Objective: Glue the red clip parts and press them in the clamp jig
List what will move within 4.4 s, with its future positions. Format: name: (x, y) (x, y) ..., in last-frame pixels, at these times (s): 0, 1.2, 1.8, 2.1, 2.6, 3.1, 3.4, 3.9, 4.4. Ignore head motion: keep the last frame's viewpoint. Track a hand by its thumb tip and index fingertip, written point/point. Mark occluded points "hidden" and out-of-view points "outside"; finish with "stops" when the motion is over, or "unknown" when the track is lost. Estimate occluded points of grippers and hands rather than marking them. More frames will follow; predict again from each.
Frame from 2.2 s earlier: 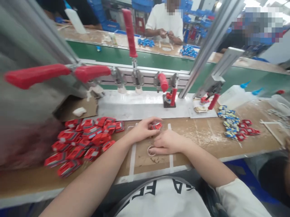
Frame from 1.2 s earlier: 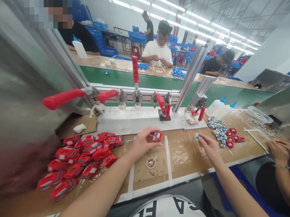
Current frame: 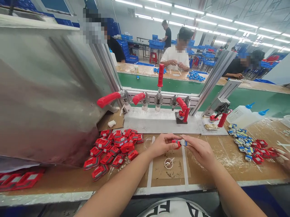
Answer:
red plastic clip shell: (176, 143) (210, 126) (212, 116) (212, 116) (212, 117) (210, 117) hidden hidden hidden
red lever of tall toggle press: (222, 119) (222, 119) (253, 107) (245, 116) (240, 119) (225, 119) (223, 120) stops
left hand: (180, 146)/(182, 140) (213, 132)/(210, 126) (215, 121)/(212, 116) (215, 121)/(213, 117) (216, 123)/(213, 117) (214, 122)/(212, 117) (212, 126)/(212, 115) (152, 146)/(154, 140) (136, 161)/(134, 154)
right hand: (188, 147)/(182, 139) (224, 131)/(219, 128) (265, 109)/(249, 104) (253, 118)/(242, 115) (243, 123)/(237, 119) (223, 124)/(217, 124) (229, 124)/(225, 124) (235, 124)/(230, 119) (175, 158)/(183, 160)

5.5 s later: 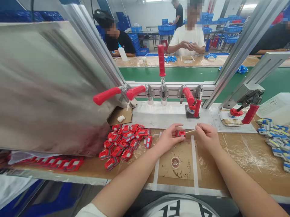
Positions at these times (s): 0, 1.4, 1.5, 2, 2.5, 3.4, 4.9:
thin wooden glue stick: (189, 131) (187, 137) (183, 150) (177, 162) (186, 133) (187, 135) (178, 161)
right hand: (195, 127)/(203, 137) (191, 134)/(201, 142) (187, 143)/(198, 149) (180, 158)/(190, 160) (190, 129)/(198, 137) (191, 130)/(200, 137) (246, 150)/(235, 144)

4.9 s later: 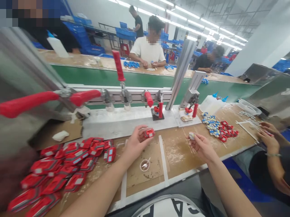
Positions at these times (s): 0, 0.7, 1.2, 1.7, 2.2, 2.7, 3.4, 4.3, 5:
red plastic clip shell: (150, 133) (147, 134) (152, 134) (160, 132) (164, 131) (151, 119) (159, 113) (157, 109) (157, 108)
blue and cream insert: (192, 136) (155, 132) (155, 135) (162, 137) (166, 134) hidden hidden hidden hidden
red lever of black-based toggle clamp: (160, 110) (160, 110) (160, 110) (160, 110) (160, 110) (160, 110) (168, 104) (166, 109) (165, 110)
left hand: (153, 137)/(147, 128) (147, 139)/(148, 130) (149, 140)/(155, 135) (159, 133)/(159, 127) (168, 137)/(165, 128) (157, 121)/(154, 116) (163, 117)/(161, 112) (160, 112)/(158, 107) (160, 112)/(159, 106)
right hand: (195, 136)/(190, 133) (154, 134)/(155, 132) (155, 135)/(154, 138) (163, 139)/(162, 137) (167, 137)/(163, 135) (168, 110)/(165, 113) (173, 105)/(168, 101) (167, 110)/(164, 110) (165, 111)/(165, 101)

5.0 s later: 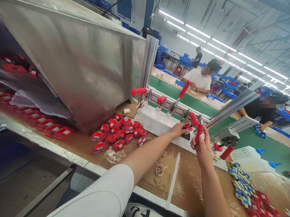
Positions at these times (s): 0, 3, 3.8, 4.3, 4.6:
red plastic clip shell: hidden (162, 143) (173, 141) (173, 144) (171, 143)
thin wooden glue stick: (162, 169) (162, 169) (161, 172) (183, 148) (183, 146)
red lever of black-based toggle clamp: (199, 134) (193, 132) stops
left hand: (189, 132)/(190, 126) (162, 150)/(163, 139) (175, 148)/(173, 139) (175, 149)/(174, 143) (172, 138)/(173, 141)
right hand: (201, 135)/(202, 126) (171, 162)/(173, 165) (165, 168)/(173, 174) (191, 147)/(191, 157) (191, 146)/(190, 157)

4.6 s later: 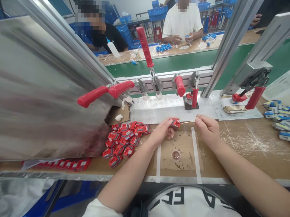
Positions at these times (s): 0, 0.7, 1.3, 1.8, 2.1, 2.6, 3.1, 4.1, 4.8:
red plastic clip shell: (175, 124) (176, 125) (175, 125) (174, 128) (173, 131) stops
thin wooden glue stick: (188, 122) (184, 124) (184, 125) (184, 128) (182, 128) (177, 155) (177, 153) (182, 128) (182, 131)
left hand: (173, 119)/(178, 120) (174, 120)/(179, 124) (173, 119)/(178, 124) (173, 119)/(175, 131) (175, 119)/(171, 136) (172, 118)/(171, 136) (173, 119)/(173, 135) (175, 121)/(173, 137) (175, 120)/(171, 135)
right hand: (197, 119)/(201, 130) (189, 121)/(197, 130) (188, 123)/(199, 131) (189, 124)/(199, 131) (189, 126)/(198, 136) (179, 152)/(190, 157) (181, 148)/(194, 152) (187, 126)/(194, 136) (187, 129)/(197, 139)

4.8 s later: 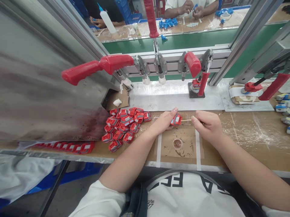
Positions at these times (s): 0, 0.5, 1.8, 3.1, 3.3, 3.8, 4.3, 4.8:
red plastic clip shell: (176, 120) (174, 115) (180, 114) (180, 115) (186, 116) (213, 125) (184, 100) (196, 84)
blue and cream insert: hidden hidden (259, 127) (188, 114) (193, 113) hidden hidden hidden
thin wooden glue stick: (186, 120) (180, 142) stops
red lever of black-based toggle clamp: (203, 84) (203, 84) (203, 84) (203, 84) (203, 84) (203, 84) (206, 86) (222, 73)
left hand: (179, 108)/(174, 123) (170, 101)/(179, 116) (174, 110)/(183, 109) (183, 121)/(180, 109) (187, 123)/(187, 111) (220, 139)/(218, 122) (189, 107)/(186, 99) (200, 90)/(196, 83)
right hand: (192, 118)/(202, 128) (177, 145)/(188, 145) (264, 135)/(265, 126) (186, 116)/(186, 110) (188, 121)/(188, 110) (220, 127)/(208, 134) (217, 80)/(213, 91) (244, 70)/(225, 68)

